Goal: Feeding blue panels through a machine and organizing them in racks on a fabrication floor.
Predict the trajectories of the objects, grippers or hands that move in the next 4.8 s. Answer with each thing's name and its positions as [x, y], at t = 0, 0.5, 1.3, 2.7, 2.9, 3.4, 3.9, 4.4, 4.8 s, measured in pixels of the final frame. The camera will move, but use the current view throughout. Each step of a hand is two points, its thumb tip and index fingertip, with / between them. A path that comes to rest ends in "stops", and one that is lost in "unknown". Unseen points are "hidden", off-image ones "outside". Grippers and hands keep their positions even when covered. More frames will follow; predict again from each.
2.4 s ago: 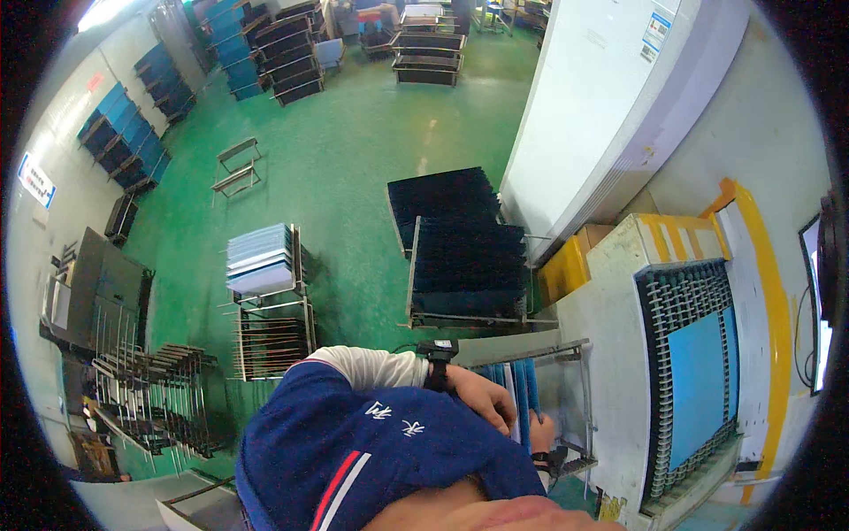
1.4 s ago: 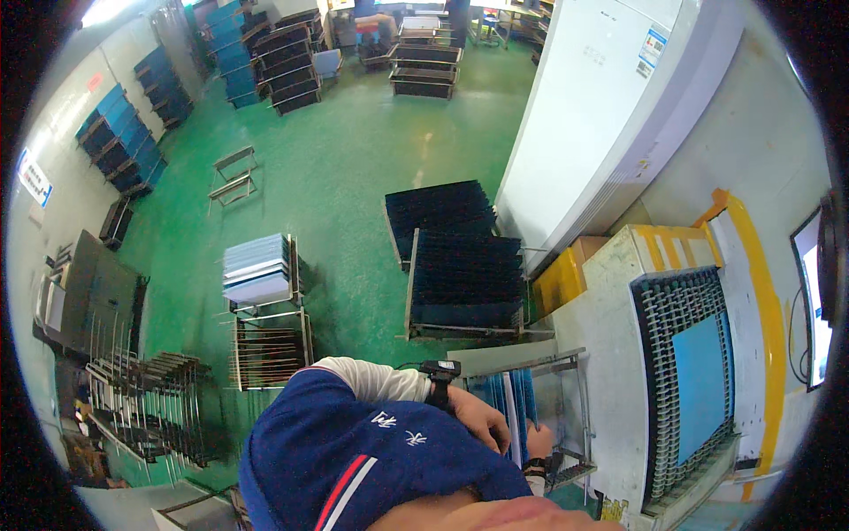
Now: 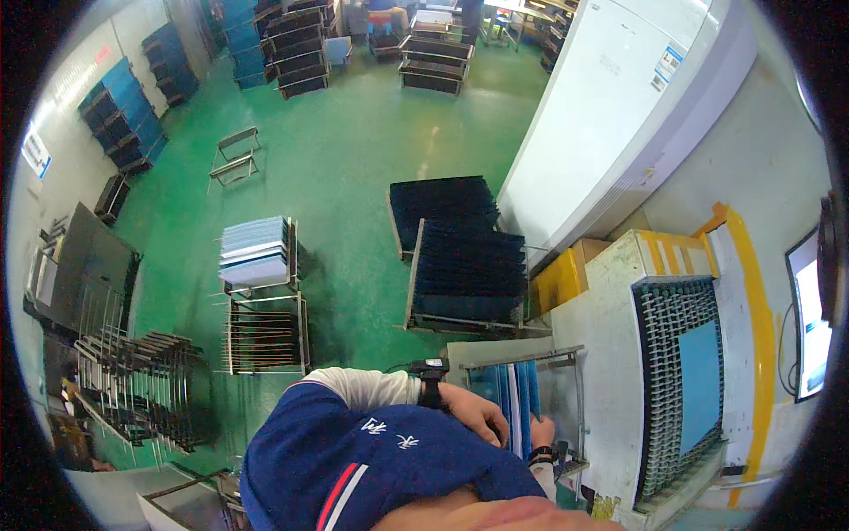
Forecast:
left hand: [494, 448]/[497, 450] [486, 446]/[492, 449] [481, 441]/[488, 443] [493, 434]/[495, 437] [495, 434]/[496, 437] [494, 430]/[494, 434] [492, 431]/[494, 434] stops

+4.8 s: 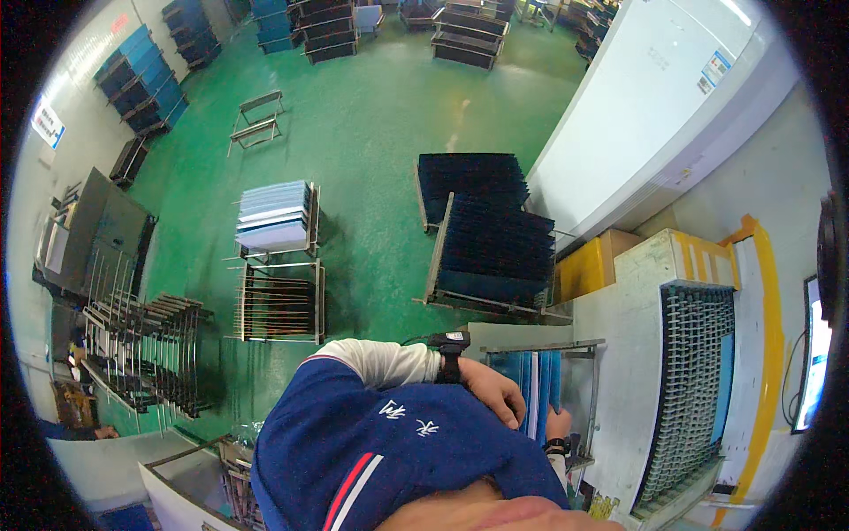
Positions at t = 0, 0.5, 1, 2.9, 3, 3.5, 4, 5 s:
blue panel: [556, 381] [556, 381] [556, 381] [556, 381] [556, 386] [593, 416] [684, 391] [723, 389]
left hand: [511, 429]/[512, 431] [512, 430]/[512, 432] [513, 430]/[513, 432] [534, 431]/[532, 431] stops
right hand: [548, 408]/[555, 411] [548, 406]/[553, 410] [546, 406]/[554, 410] [540, 409]/[546, 412] [546, 409]/[553, 412] [596, 429]/[603, 440] [656, 451]/[661, 447] [687, 405]/[681, 400]

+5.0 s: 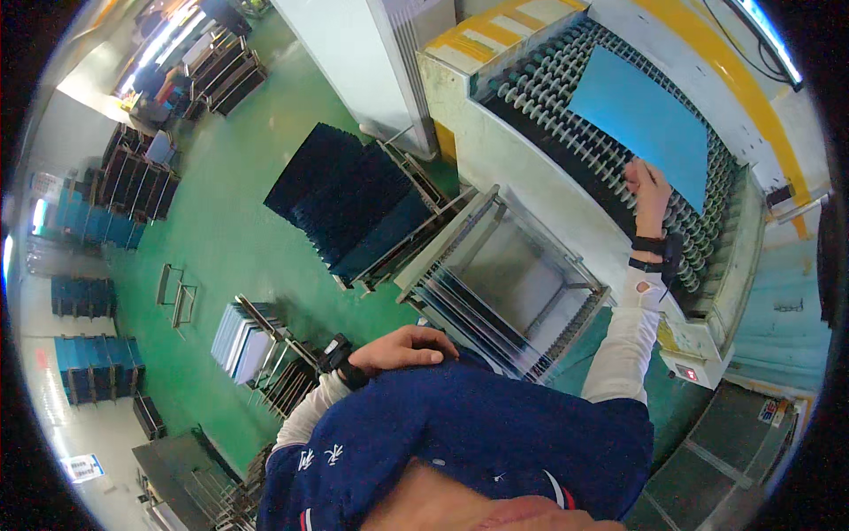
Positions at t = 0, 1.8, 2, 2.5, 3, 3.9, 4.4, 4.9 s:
blue panel: [646, 122] [599, 130] stops
blue panel: hidden [461, 280] [461, 280] [461, 280] [461, 280] [455, 287] [479, 307] [592, 198]
left hand: [442, 361]/[454, 355] [402, 357]/[418, 354] [395, 359]/[412, 355] [394, 359]/[410, 355] [395, 362]/[412, 359] [415, 361]/[429, 358] stops
right hand: [642, 163]/[631, 163] [490, 285]/[500, 298] [486, 286]/[494, 298] [494, 289]/[504, 290] [505, 290]/[511, 291] [481, 295]/[498, 301] [529, 281]/[550, 283] [652, 254]/[661, 240]

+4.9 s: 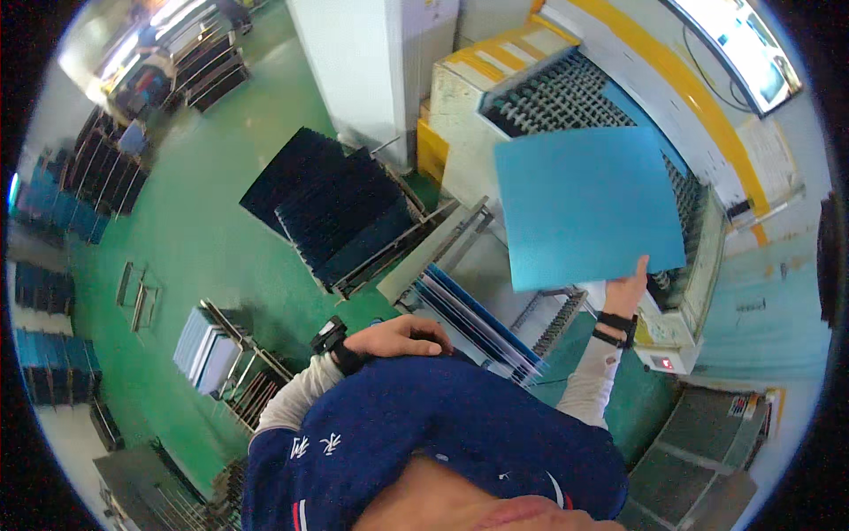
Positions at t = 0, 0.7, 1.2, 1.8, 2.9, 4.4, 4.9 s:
blue panel: [589, 206] [635, 159] [629, 151] [621, 161] [593, 163] stops
blue panel: hidden hidden hidden hidden [469, 287] [475, 284] [490, 298]
left hand: [440, 352]/[449, 349] [448, 343]/[455, 341] [449, 338]/[455, 337] [450, 343]/[457, 339] [422, 360]/[430, 356] [413, 371]/[425, 363] [420, 381]/[441, 374]
right hand: [632, 259]/[638, 247] [626, 208]/[615, 209] [608, 187]/[620, 182] [608, 190]/[619, 184] [486, 304]/[494, 308] [491, 303]/[502, 307] [514, 296]/[528, 296]

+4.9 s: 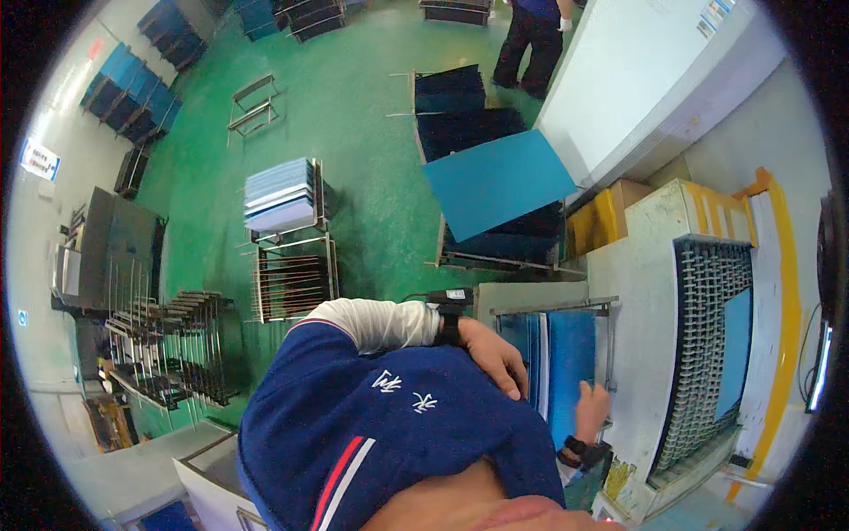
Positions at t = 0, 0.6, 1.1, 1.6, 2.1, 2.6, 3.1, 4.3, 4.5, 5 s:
blue panel: [572, 372] [682, 383] [704, 374] [717, 372] [725, 370] [722, 370] [730, 357] stops
left hand: [514, 400]/[520, 403] [530, 400]/[538, 403] [549, 396]/[553, 398] [557, 394]/[557, 396] [560, 395]/[559, 396] [551, 398]/[553, 398] [538, 395]/[540, 397] [513, 372]/[517, 377] [509, 372]/[514, 378] [505, 380]/[506, 388]
right hand: [585, 384]/[591, 392] [668, 438]/[665, 429] [664, 411]/[657, 403] [662, 395]/[655, 386] [679, 369]/[692, 371] [685, 366]/[698, 369] [588, 358]/[600, 350] [550, 372]/[551, 380] [558, 372]/[555, 380] [557, 368]/[554, 381]

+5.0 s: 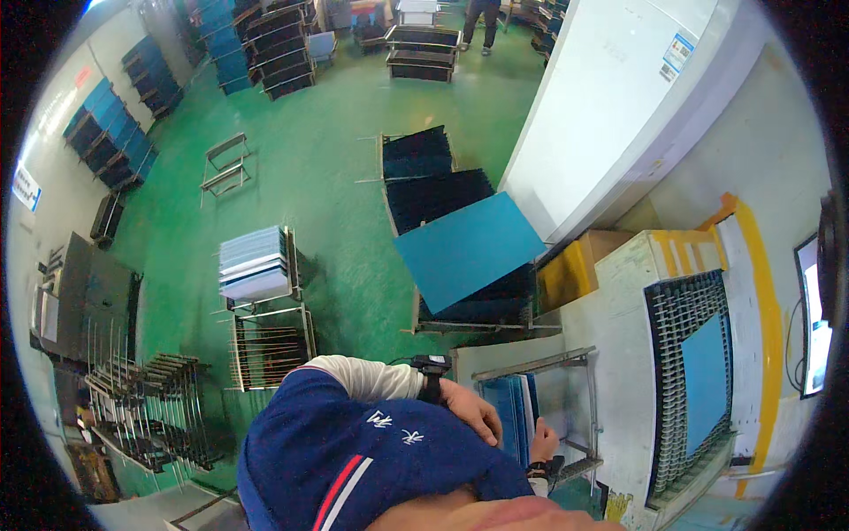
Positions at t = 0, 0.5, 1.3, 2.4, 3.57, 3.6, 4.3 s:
blue panel: [533, 401] [535, 404] [571, 454] [704, 421] [699, 413] [698, 414] [692, 412]
left hand: [492, 445]/[494, 451] [500, 449]/[501, 452] [516, 462]/[517, 465] [535, 451]/[535, 453] [542, 452]/[539, 452] [541, 452]/[539, 452] [533, 454]/[533, 456]
right hand: [541, 421]/[540, 433] [537, 422]/[536, 432] [580, 438]/[577, 443] [642, 454]/[640, 450] [646, 443]/[640, 437] [646, 443]/[640, 437] [533, 431]/[534, 430]

